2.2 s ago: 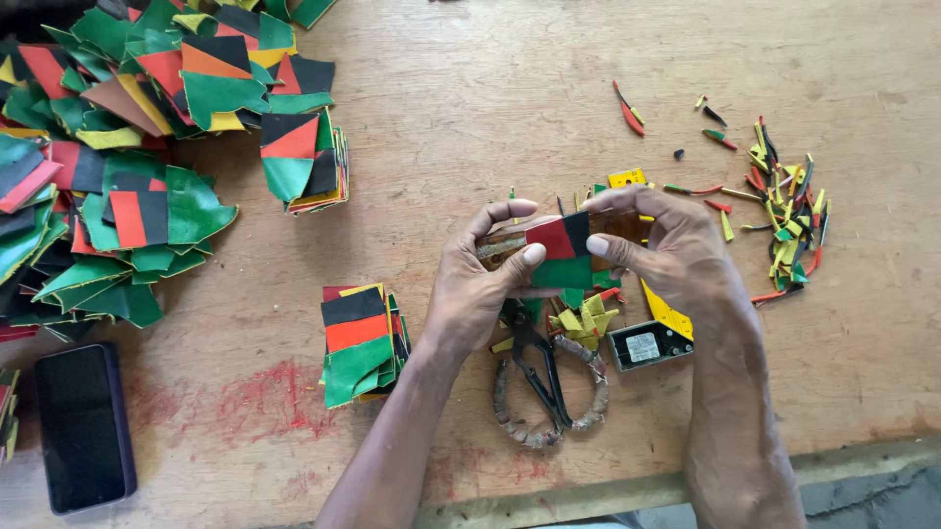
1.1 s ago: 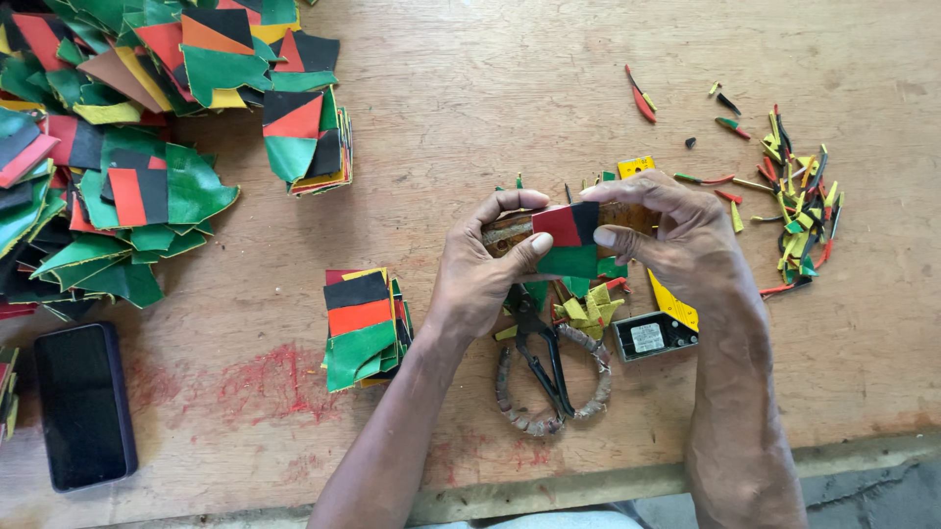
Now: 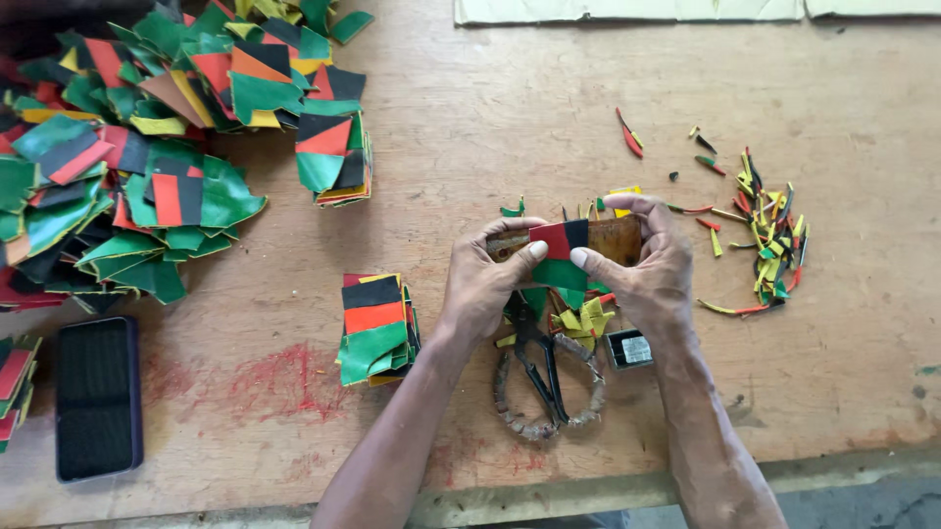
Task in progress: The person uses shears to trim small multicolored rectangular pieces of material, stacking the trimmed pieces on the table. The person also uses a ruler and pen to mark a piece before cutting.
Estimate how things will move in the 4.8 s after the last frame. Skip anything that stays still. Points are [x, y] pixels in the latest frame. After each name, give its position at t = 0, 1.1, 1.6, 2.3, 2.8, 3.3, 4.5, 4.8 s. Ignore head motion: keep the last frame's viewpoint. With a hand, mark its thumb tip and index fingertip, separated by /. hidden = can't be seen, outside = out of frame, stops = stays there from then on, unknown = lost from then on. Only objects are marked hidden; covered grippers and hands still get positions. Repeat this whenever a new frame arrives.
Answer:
black shears with wrapped handles: [531, 338] [531, 338] [531, 338] [531, 338] [531, 338] [537, 336] [616, 357] [616, 356]
worn brown rectangular template: [588, 240] [596, 238] [597, 236] [562, 248] [537, 217] stops
red, black and green patchwork piece: [560, 256] [561, 253] [562, 251] [491, 269] [394, 309] hidden [386, 320] [386, 320]
left hand: [546, 244]/[544, 224] [546, 246]/[544, 226] [549, 246]/[548, 224] [462, 264]/[458, 245] [346, 297]/[340, 278] [432, 306]/[429, 272] [533, 295]/[513, 232] [532, 296]/[511, 233]
right hand: [574, 254]/[610, 201] [582, 244]/[592, 217] [586, 241]/[594, 213] [627, 213]/[628, 193] [592, 191]/[604, 161] [523, 400]/[567, 360] [591, 390]/[594, 392] [594, 386]/[595, 390]

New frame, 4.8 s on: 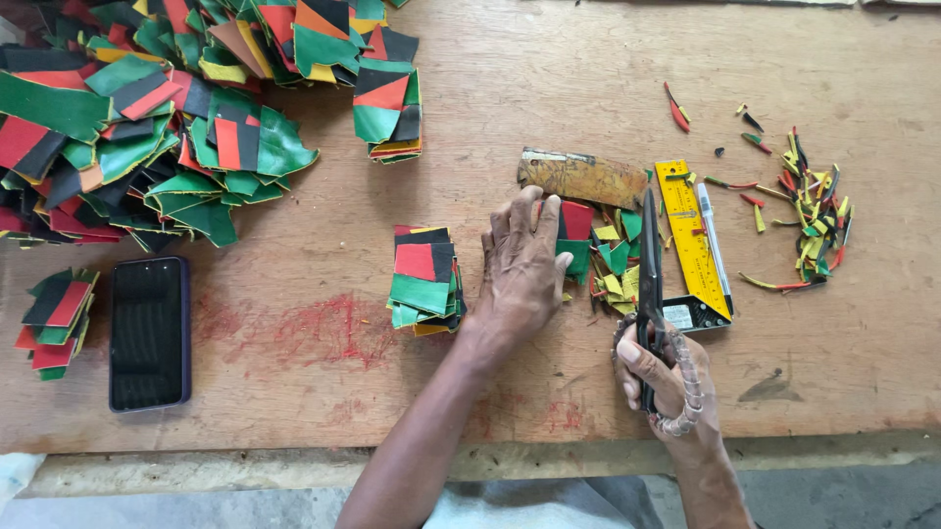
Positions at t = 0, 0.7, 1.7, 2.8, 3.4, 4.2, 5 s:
black shears with wrapped handles: [650, 316] [652, 314] [656, 316] [619, 341] [604, 332] stops
black, red and green patchwork piece with rounded edge: [575, 237] [575, 237] [575, 237] [582, 225] [564, 215] [572, 216] [572, 217]
left hand: [565, 260]/[550, 196] [433, 322]/[432, 225] [566, 251]/[545, 193] [614, 270]/[582, 196] [582, 244]/[571, 184] [590, 243]/[581, 185] [590, 247]/[583, 186]
right hand: [625, 345]/[625, 351] [628, 342]/[629, 344] [631, 343]/[631, 341] [595, 378]/[589, 362] [582, 362]/[588, 358] [582, 350]/[584, 354] [579, 350]/[583, 356]

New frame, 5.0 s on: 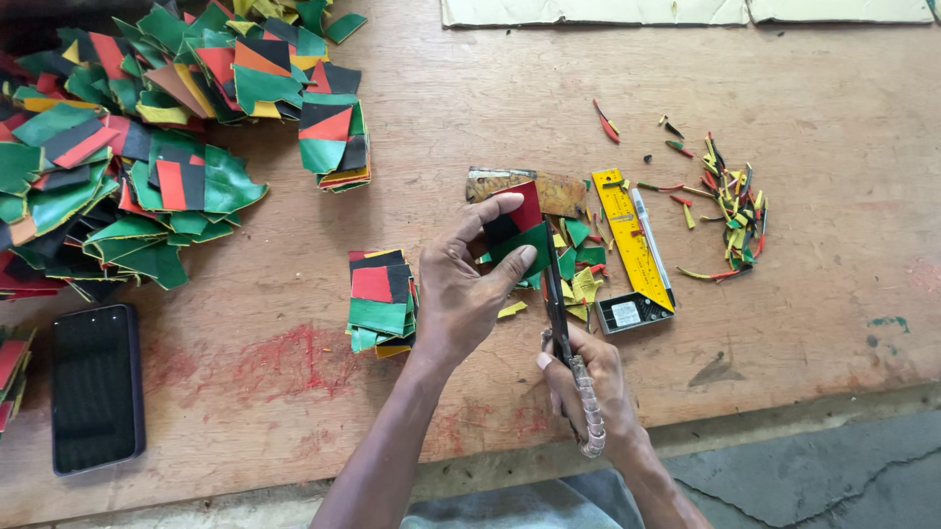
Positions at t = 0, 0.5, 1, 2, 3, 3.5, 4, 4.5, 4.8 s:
left hand: [536, 255]/[524, 200] [545, 268]/[535, 212] [539, 268]/[511, 197] [509, 241]/[491, 220] [529, 244]/[509, 192] stops
right hand: [539, 355]/[544, 361] [546, 346]/[545, 357] [542, 342]/[548, 364] [547, 374]/[542, 375] [540, 362]/[542, 367] stops

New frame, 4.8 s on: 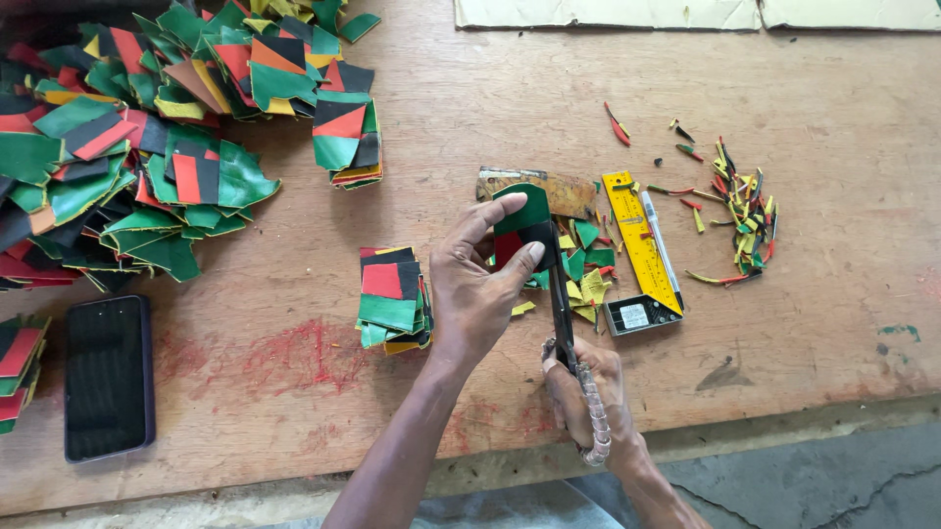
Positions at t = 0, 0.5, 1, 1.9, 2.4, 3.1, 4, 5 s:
black shears with wrapped handles: [565, 335] [559, 333] [567, 325] [561, 329] [570, 313] [577, 314] [588, 313] [595, 319]
black, red and green patchwork piece with rounded edge: [522, 228] [515, 221] [529, 232] [522, 240] [534, 244] [545, 260] [408, 285] [392, 294]
blue, red and green patchwork piece: hidden hidden hidden hidden hidden [521, 232] [521, 232] [551, 247]
left hand: [540, 252]/[524, 197] [537, 244]/[517, 189] [548, 255]/[531, 200] [543, 252]/[531, 205] [553, 261]/[541, 212] [567, 279]/[558, 230] [438, 294]/[413, 244] [534, 247]/[523, 213]
right hand: [544, 360]/[544, 371] [539, 356]/[542, 364] [546, 345]/[546, 355] [541, 351]/[544, 364] [551, 339]/[548, 347] [557, 335]/[560, 356] [569, 331]/[566, 347] [566, 339]/[571, 357]

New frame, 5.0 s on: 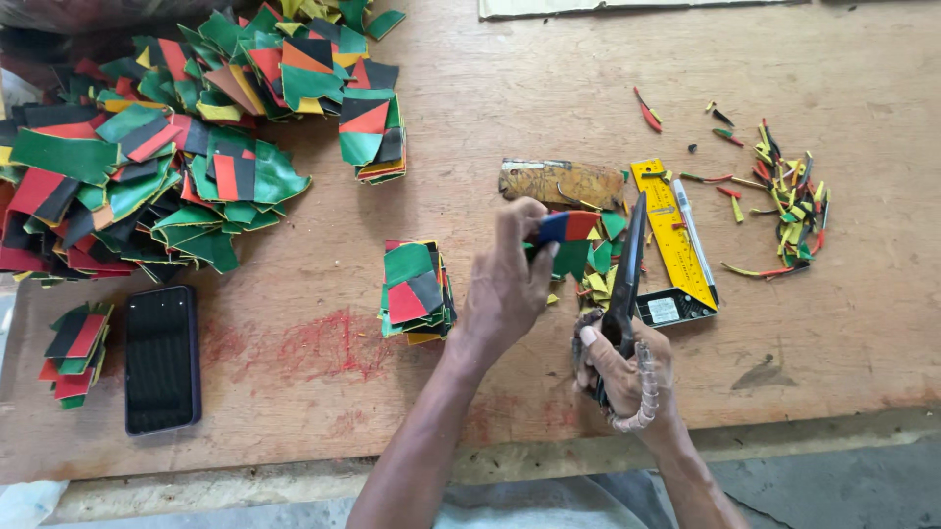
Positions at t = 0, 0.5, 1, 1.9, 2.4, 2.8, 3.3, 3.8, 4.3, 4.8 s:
black shears with wrapped handles: [619, 316] [589, 342] [581, 337] [583, 340] [583, 338] [583, 338] [590, 328] [587, 329] [593, 316] [596, 323]
blue, red and green patchwork piece: [565, 242] [532, 220] [528, 218] [530, 218] [533, 218] [531, 217] [540, 224] [533, 229] [544, 236] [537, 247]
left hand: [553, 242]/[541, 208] [554, 231]/[543, 194] [552, 238]/[537, 189] [555, 238]/[540, 189] [559, 239]/[543, 190] [557, 235]/[545, 189] [567, 250]/[558, 199] [564, 253]/[553, 204] [569, 264]/[562, 212] [546, 240]/[523, 217]
right hand: [589, 335]/[593, 354] [566, 362]/[564, 365] [557, 357]/[560, 362] [563, 355]/[565, 361] [563, 357]/[566, 366] [561, 353]/[567, 372] [568, 344]/[569, 353] [565, 346]/[564, 360] [566, 336]/[564, 345] [571, 343]/[572, 354]

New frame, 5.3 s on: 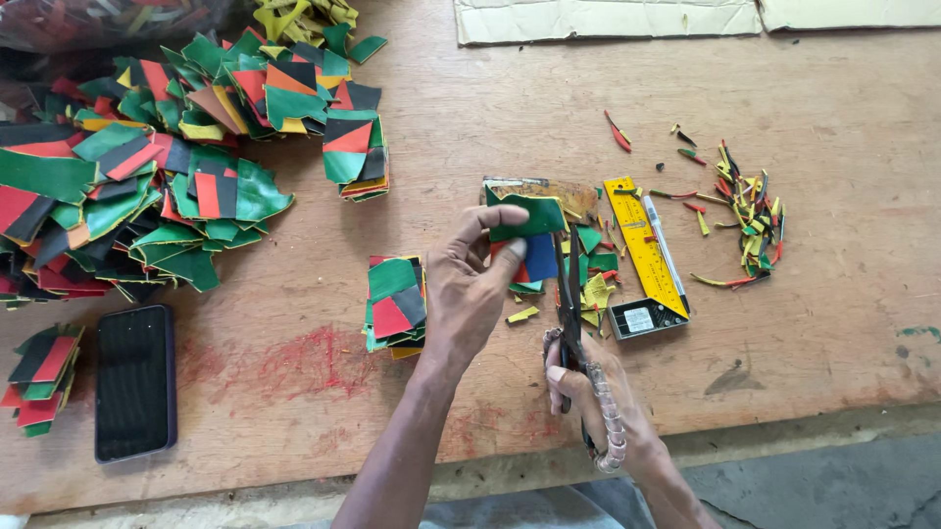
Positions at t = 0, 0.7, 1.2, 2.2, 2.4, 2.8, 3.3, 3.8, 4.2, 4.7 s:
black shears with wrapped handles: [572, 342] [569, 328] [571, 328] [569, 314] [569, 316] [571, 316] [577, 309] [580, 314] [594, 320] [611, 318]
blue, red and green patchwork piece: [525, 238] [526, 247] [527, 247] [532, 254] [535, 256] [539, 268] [400, 294] stops
left hand: [523, 243]/[520, 219] [545, 259]/[533, 212] [546, 260]/[536, 211] [550, 269]/[543, 220] [551, 271]/[544, 223] [560, 281]/[557, 237] [403, 294]/[385, 248] [484, 277]/[468, 232] [530, 271]/[508, 237] [526, 255]/[511, 199]
right hand: [553, 369]/[553, 369] [549, 354]/[553, 356] [550, 349]/[556, 364] [548, 338]/[549, 355] [548, 337]/[548, 350] [556, 336]/[559, 359] [558, 333]/[556, 350] [564, 333]/[562, 349] [562, 331]/[565, 348] [588, 343]/[591, 353]

